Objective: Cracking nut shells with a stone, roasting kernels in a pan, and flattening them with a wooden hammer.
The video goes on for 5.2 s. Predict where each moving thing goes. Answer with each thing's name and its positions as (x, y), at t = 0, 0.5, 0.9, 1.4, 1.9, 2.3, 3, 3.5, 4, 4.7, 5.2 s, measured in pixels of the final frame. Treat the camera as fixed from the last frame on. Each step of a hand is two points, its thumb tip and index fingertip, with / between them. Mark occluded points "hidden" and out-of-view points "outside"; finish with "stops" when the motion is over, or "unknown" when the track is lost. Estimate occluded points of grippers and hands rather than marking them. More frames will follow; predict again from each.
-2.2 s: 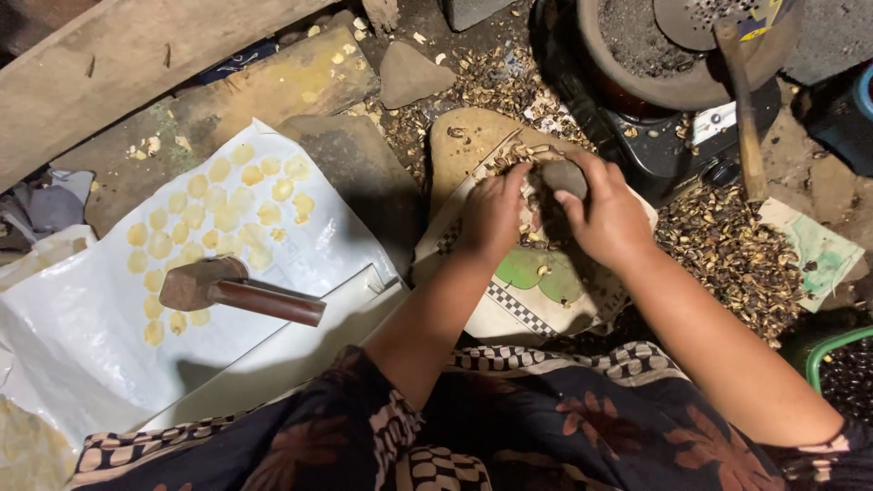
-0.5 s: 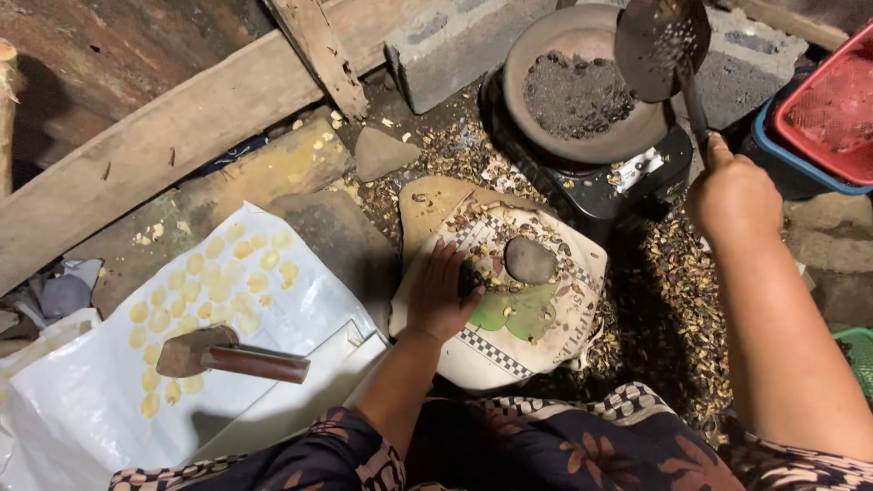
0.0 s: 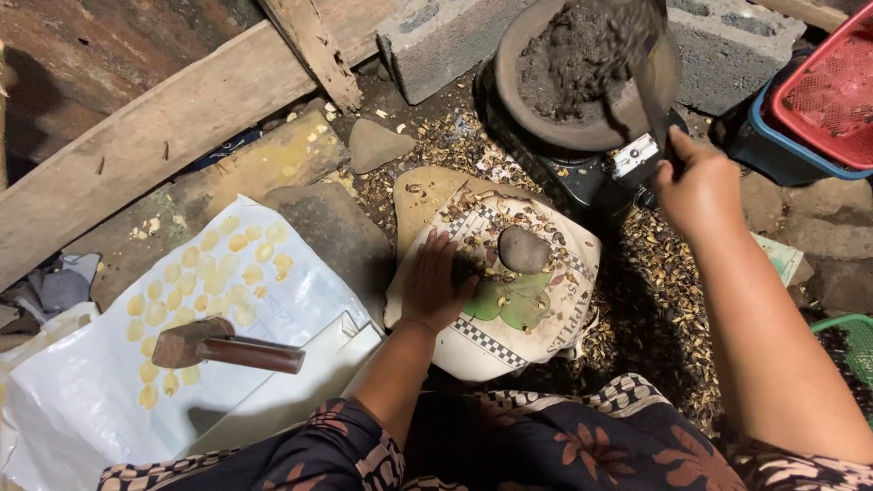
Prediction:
perforated skimmer with wooden handle: (645, 79) (611, 129) (641, 84) (626, 74) (644, 89) (592, 113) (584, 115) stops
left hand: (474, 279)/(453, 241) (474, 277)/(453, 241) (473, 277)/(452, 241) (472, 277)/(452, 240) (469, 276)/(450, 241) (433, 256)/(432, 235) (455, 248)/(458, 244) (435, 234)/(441, 232) (449, 257)/(452, 257) (498, 282)/(500, 296) (476, 246)/(481, 240)
right hand: (659, 167)/(668, 135) (640, 175)/(633, 163) (658, 172)/(668, 136) (664, 161)/(671, 126) (681, 160)/(678, 137) (618, 164)/(632, 142) (510, 275)/(496, 267) (502, 244)/(502, 240) (479, 247)/(473, 244) (520, 251)/(517, 246) (510, 268)/(515, 264)

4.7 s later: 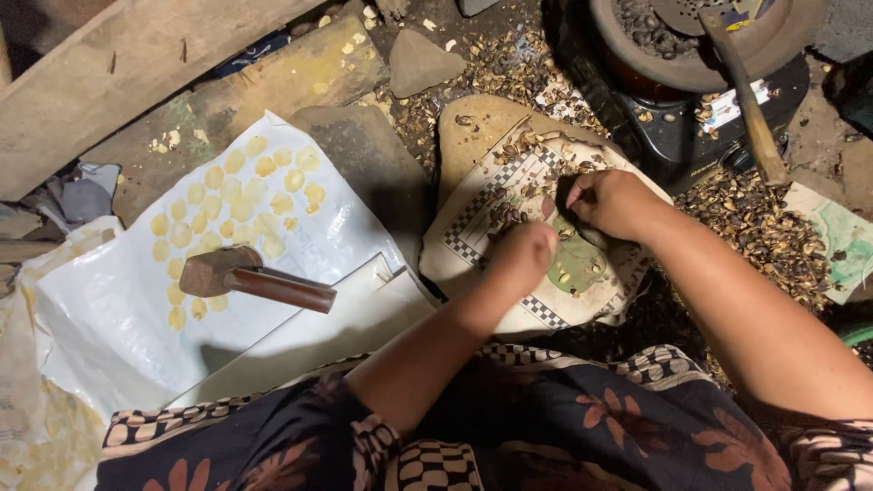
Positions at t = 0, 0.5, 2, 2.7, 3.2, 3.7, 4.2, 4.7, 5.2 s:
hammer with brown handle: (250, 281) (250, 281) (250, 281) (250, 281) (250, 281) (250, 281) (236, 279) (255, 178) (320, 218)
handful of pale shelled kernels: hidden hidden (463, 194) (518, 213) (515, 219) (136, 250) hidden hidden hidden
left hand: (545, 243)/(545, 258) (524, 201)/(530, 194) (455, 169)/(466, 174) (544, 209)/(546, 206) (530, 207)/(543, 200) (89, 240)/(103, 226) (251, 219)/(256, 205) (319, 191)/(319, 194) (277, 223)/(281, 210)
right hand: (576, 212)/(573, 206) (563, 231)/(570, 227) (526, 236)/(505, 218) (540, 194)/(544, 211) (561, 190)/(563, 210) (455, 254)/(450, 247) (290, 280)/(305, 253) (314, 179)/(323, 157) (360, 219)/(375, 195)

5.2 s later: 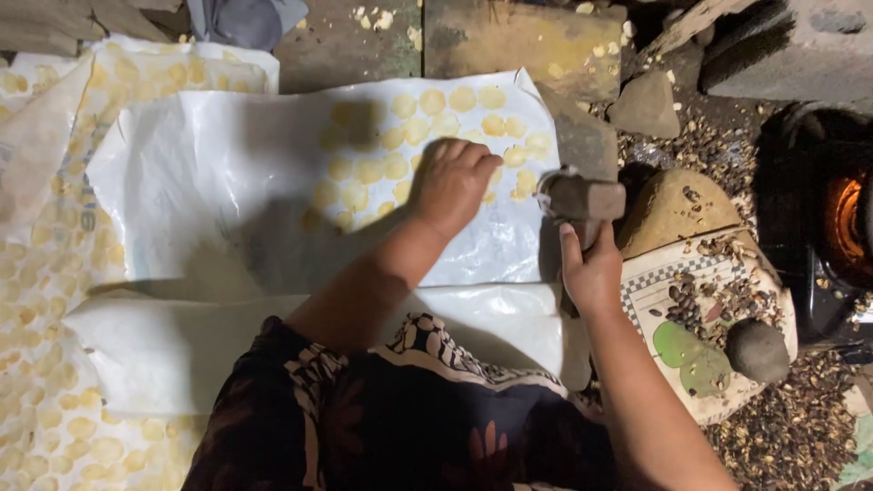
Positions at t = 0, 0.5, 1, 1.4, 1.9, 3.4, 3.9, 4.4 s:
hammer with brown handle: (581, 218) (581, 173) (605, 144) (654, 159) (603, 191) (610, 176) (538, 211) (534, 223)
left hand: (482, 170)/(497, 162) (500, 149)/(518, 121) (478, 163)/(481, 154) (526, 201)/(547, 180) (482, 166)/(483, 160) (505, 192)/(507, 188) (458, 183)/(461, 171) (471, 208)/(469, 207)
right hand: (566, 227)/(588, 213) (562, 189)/(584, 191) (577, 167)/(606, 145) (627, 173)/(643, 163) (588, 202)/(608, 203) (579, 201)/(601, 201) (526, 215)/(554, 198) (530, 230)/(550, 226)

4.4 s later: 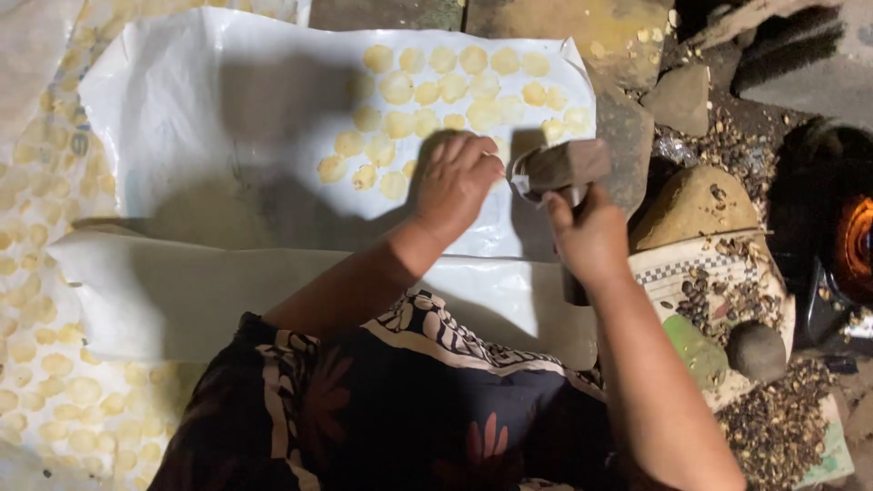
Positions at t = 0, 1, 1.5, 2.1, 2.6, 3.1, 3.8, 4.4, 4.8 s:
hammer with brown handle: (565, 191) (556, 175) (544, 175) (526, 186) (525, 184) (631, 146) (510, 171) (452, 168) (495, 128)
left hand: (497, 171)/(495, 170) (483, 143)/(489, 123) (470, 175)/(474, 166) (446, 169)/(448, 164) (439, 177)/(448, 167) (465, 159)/(461, 130) (422, 172)/(433, 154) (403, 146)/(396, 118) (397, 150)/(367, 107)
right hand: (551, 201)/(568, 201) (541, 184)/(568, 172) (530, 186)/(563, 159) (514, 195)/(545, 180) (526, 189)/(556, 167) (578, 150)/(585, 134) (502, 178)/(532, 159) (458, 176)/(480, 149) (472, 154)/(504, 141)

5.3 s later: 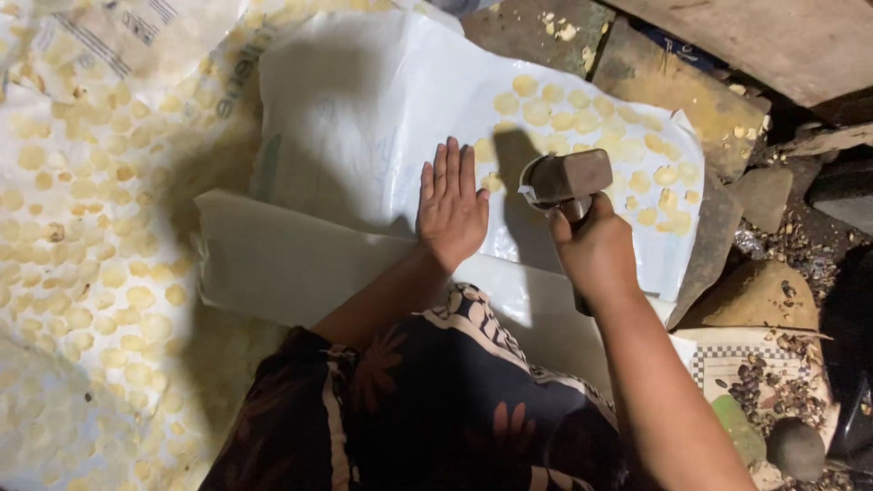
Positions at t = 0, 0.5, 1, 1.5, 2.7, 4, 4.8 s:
round grey stone: (795, 449) (795, 449) (795, 449) (795, 449) (795, 449) (795, 449) (746, 414)
hammer with brown handle: (570, 199) (641, 260) (667, 268) stops
white plastic sheet with flattened chips: (457, 218) (463, 171) (440, 171) (718, 255) stops
left hand: (485, 193)/(465, 148) (507, 148)/(492, 95) (483, 149)/(474, 104) (837, 327)/outside (703, 483)/(691, 465) (699, 472)/(687, 456) (720, 419)/(733, 415)
right hand: (553, 213)/(577, 204) (622, 266)/(633, 269) (649, 322)/(669, 300) outside outside outside (755, 447)/(793, 424)

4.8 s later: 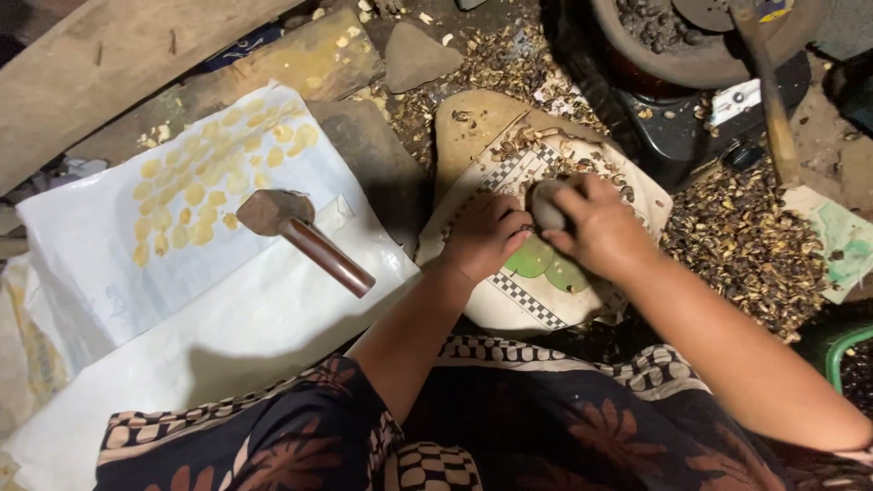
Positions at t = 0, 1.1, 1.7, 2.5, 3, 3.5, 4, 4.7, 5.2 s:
round grey stone: (551, 205) (551, 219) (530, 232) (514, 225) (520, 197) (521, 227) (529, 204) (503, 205) (521, 229)
left hand: (528, 236)/(528, 225) (513, 223)/(506, 214) (514, 225)/(511, 216) (508, 217)/(503, 206) (497, 221)/(495, 209) (502, 230)/(501, 222) (494, 223)/(489, 209) (489, 223)/(494, 206) (507, 228)/(502, 217)
right hand: (549, 239)/(546, 192) (556, 236)/(569, 200) (539, 251)/(552, 218) (528, 242)/(537, 198) (528, 207)/(555, 183) (528, 239)/(548, 211) (535, 217)/(556, 191) (516, 219)/(532, 185) (529, 248)/(545, 210)

